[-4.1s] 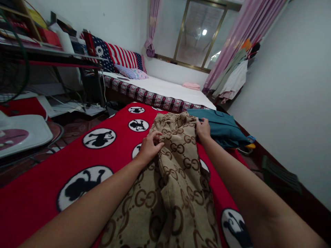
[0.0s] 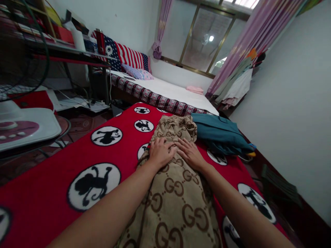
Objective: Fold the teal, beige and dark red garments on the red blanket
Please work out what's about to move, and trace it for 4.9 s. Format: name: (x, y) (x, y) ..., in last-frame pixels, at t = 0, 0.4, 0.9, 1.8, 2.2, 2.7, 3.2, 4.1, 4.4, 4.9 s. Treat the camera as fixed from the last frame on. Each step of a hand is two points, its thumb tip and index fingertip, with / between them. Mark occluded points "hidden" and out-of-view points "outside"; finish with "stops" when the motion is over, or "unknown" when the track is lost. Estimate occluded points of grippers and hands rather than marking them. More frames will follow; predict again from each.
beige patterned shirt: (172, 183) (168, 198) (172, 219) (186, 143) (179, 153) (176, 175) (181, 163) (178, 165) (178, 164) (172, 163)
left hand: (174, 149)/(174, 144) (173, 165)/(180, 154) (108, 216)/(151, 211) (164, 133)/(164, 132) (169, 151)/(162, 137) (169, 153)/(165, 136) (186, 132)/(184, 127) (171, 130)/(161, 125) (173, 130)/(159, 124) (171, 130)/(163, 125)
right hand: (178, 149)/(175, 140) (181, 161)/(179, 149) (229, 247)/(216, 223) (211, 145)/(207, 140) (198, 162)/(199, 151) (203, 169)/(208, 156) (205, 140)/(204, 134) (195, 145)/(211, 144) (197, 144)/(212, 146) (197, 142)/(199, 139)

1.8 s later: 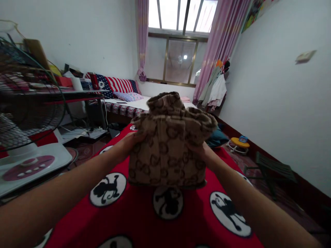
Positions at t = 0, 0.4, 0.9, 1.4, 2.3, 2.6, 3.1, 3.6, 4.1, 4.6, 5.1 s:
beige patterned shirt: (168, 143) (169, 154) (169, 171) (173, 162) (173, 165) (173, 165) (165, 163) (170, 138) (172, 162) (168, 162) (161, 162)
left hand: (148, 138)/(151, 138) (160, 154)/(155, 145) (160, 155)/(156, 143) (172, 137)/(171, 133) (162, 138)/(154, 136) (163, 138)/(152, 135) (159, 137)/(154, 135) (173, 159)/(186, 150) (157, 165)/(157, 159) (133, 167)/(148, 158) (127, 165)/(132, 164)
right hand: (187, 141)/(186, 138) (183, 157)/(184, 149) (188, 161)/(192, 151) (187, 140)/(187, 135) (183, 146)/(195, 142) (184, 145)/(197, 144) (181, 142)/(184, 140) (196, 138)/(193, 141) (195, 165)/(199, 159) (198, 190)/(185, 181) (180, 193)/(171, 189)

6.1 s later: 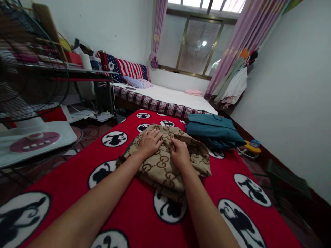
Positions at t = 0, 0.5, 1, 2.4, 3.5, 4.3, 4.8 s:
left hand: (163, 141)/(164, 135) (160, 139)/(163, 142) (165, 148)/(164, 140) (166, 152)/(179, 147) (178, 168)/(180, 148) stops
right hand: (173, 148)/(168, 140) (173, 150)/(169, 146) (166, 155)/(165, 156) (186, 155)/(183, 148) (197, 166)/(204, 167) (210, 167)/(208, 167) (197, 144)/(197, 146)

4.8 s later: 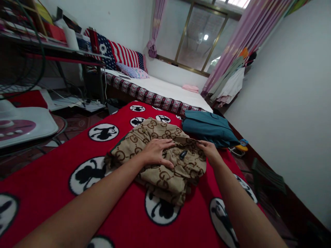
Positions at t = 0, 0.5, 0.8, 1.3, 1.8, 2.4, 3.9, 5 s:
beige patterned shirt: (160, 157) (160, 158) (160, 158) (158, 157) (157, 158) (155, 158) (180, 179) (184, 174)
left hand: (173, 169)/(175, 145) (172, 169)/(175, 144) (173, 169)/(175, 144) (172, 168)/(175, 144) (172, 157)/(173, 154) (170, 145)/(172, 147) (151, 150)/(150, 145) (145, 131)/(148, 131)
right hand: (193, 142)/(193, 145) (195, 137)/(190, 146) (194, 138)/(193, 136) (192, 146)/(192, 140) (194, 170)/(191, 166) (183, 169)/(184, 156) (224, 193)/(204, 177) (213, 153)/(213, 149)

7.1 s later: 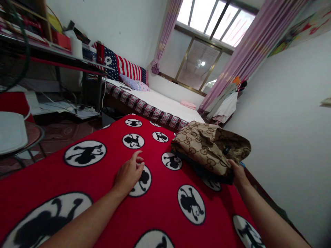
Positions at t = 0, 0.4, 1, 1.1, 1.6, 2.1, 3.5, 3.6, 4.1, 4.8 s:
beige patterned shirt: (209, 146) (174, 128) (102, 137) (98, 135) (106, 139) (102, 125) stops
stack of folded teal and yellow clothes: (207, 172) (201, 137) (142, 171) (146, 167) (157, 168) (152, 149) (159, 172) stops
dark red garment: hidden hidden (157, 134) (158, 134) (160, 133) (157, 123) (150, 124) (150, 124) (156, 126) (158, 167)
left hand: (143, 162)/(142, 152) (136, 144)/(122, 129) (140, 151)/(130, 140) (140, 152)/(129, 138) (142, 161)/(153, 145) (122, 135)/(136, 126) (122, 148)/(133, 135) (121, 147)/(131, 133) (143, 122)/(151, 110) outside/(178, 237)
right hand: (227, 161)/(226, 161) (180, 137)/(187, 129) (159, 178)/(161, 170) (170, 175)/(176, 167) (173, 171)/(177, 164) (171, 172)/(176, 164) (153, 182)/(155, 161) (160, 202)/(160, 180) (175, 213)/(172, 202) (224, 213)/(214, 200)

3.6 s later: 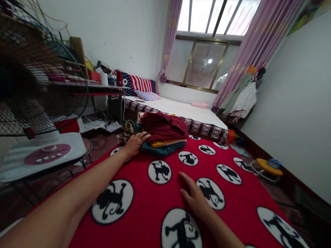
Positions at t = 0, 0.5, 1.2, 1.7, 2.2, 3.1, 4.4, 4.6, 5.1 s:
dark red garment: (164, 127) (170, 129) (175, 158) (175, 155) (178, 202) (201, 199) (200, 235) (194, 229) (196, 236)
left hand: (144, 149)/(151, 137) (159, 127)/(164, 116) (191, 215)/(196, 207) (174, 189)/(178, 185) outside (183, 155)/(188, 151) (156, 163)/(153, 153) (175, 194)/(172, 168) (159, 195)/(161, 192)
right hand: (181, 190)/(179, 173) (194, 197)/(191, 189) (239, 197)/(231, 189) (213, 193)/(219, 180) (202, 199)/(211, 179) (258, 185)/(254, 176) (289, 193)/(288, 182) (220, 194)/(230, 177) (220, 224)/(215, 220)

